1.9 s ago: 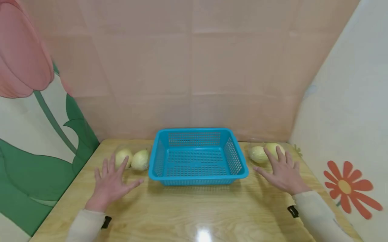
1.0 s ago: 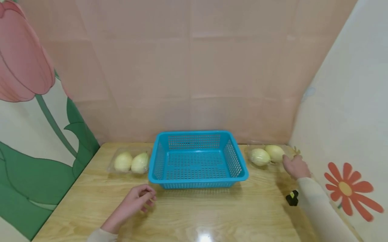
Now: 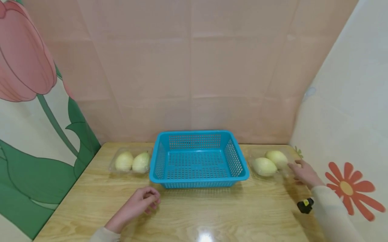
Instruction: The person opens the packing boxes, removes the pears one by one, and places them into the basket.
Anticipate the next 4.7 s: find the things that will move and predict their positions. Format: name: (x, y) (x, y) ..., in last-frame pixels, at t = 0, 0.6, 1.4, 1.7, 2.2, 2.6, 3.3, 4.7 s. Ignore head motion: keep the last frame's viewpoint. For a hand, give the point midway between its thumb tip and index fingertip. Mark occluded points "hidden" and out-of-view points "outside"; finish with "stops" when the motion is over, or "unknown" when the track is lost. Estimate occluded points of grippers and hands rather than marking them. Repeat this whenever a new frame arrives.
clear plastic clamshell box: (270, 165) (274, 184) (262, 204) (248, 208) (226, 208) (212, 207) (207, 203) (209, 201)
pale yellow pear: (277, 159) (276, 174) (266, 193) (254, 198) (234, 200) (221, 200) (216, 195) (211, 192)
pale yellow pear: (264, 167) (273, 191) (258, 211) (242, 214) (216, 211) (201, 211) (196, 205) (192, 203)
left hand: (166, 196) (168, 196) (178, 207) (185, 213) (192, 215) (191, 215) (188, 208) (190, 216)
right hand: (301, 162) (302, 175) (294, 198) (283, 206) (262, 212) (246, 213) (238, 209) (191, 217)

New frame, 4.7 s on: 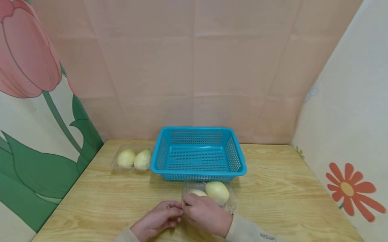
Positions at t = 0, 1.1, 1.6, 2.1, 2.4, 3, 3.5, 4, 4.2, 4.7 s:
right hand: (192, 213) (193, 214) (207, 210) (213, 206) (214, 204) (215, 202) (219, 190) (234, 190) (233, 201) (223, 197)

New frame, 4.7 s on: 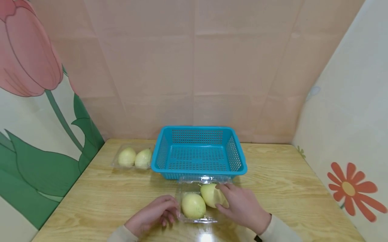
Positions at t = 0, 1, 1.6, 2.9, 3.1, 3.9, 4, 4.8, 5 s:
pale yellow pear: (211, 195) (210, 194) (210, 194) (230, 203) (237, 200) (247, 178) (247, 173) (227, 144) (223, 141)
left hand: (185, 208) (188, 198) (187, 199) stops
right hand: (224, 196) (217, 195) (216, 196) (235, 203) (241, 200) (253, 179) (253, 174) (231, 141) (227, 136)

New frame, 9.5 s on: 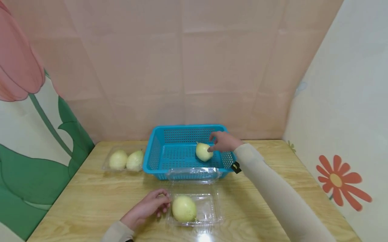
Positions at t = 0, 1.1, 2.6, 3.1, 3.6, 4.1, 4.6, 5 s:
pale yellow pear: (184, 209) (184, 209) (184, 209) (182, 208) (182, 208) (183, 207) (190, 205) (199, 203)
right hand: (216, 146) (234, 176) (190, 205) (189, 209) (190, 211) (191, 211) (197, 208) (206, 203)

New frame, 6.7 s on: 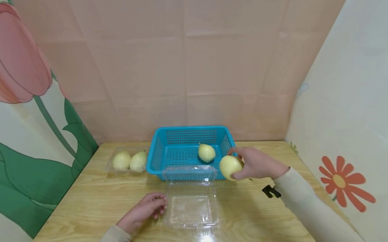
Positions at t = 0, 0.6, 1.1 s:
pale yellow pear: (231, 167) (222, 151) (212, 148)
right hand: (237, 168) (228, 151) (217, 147)

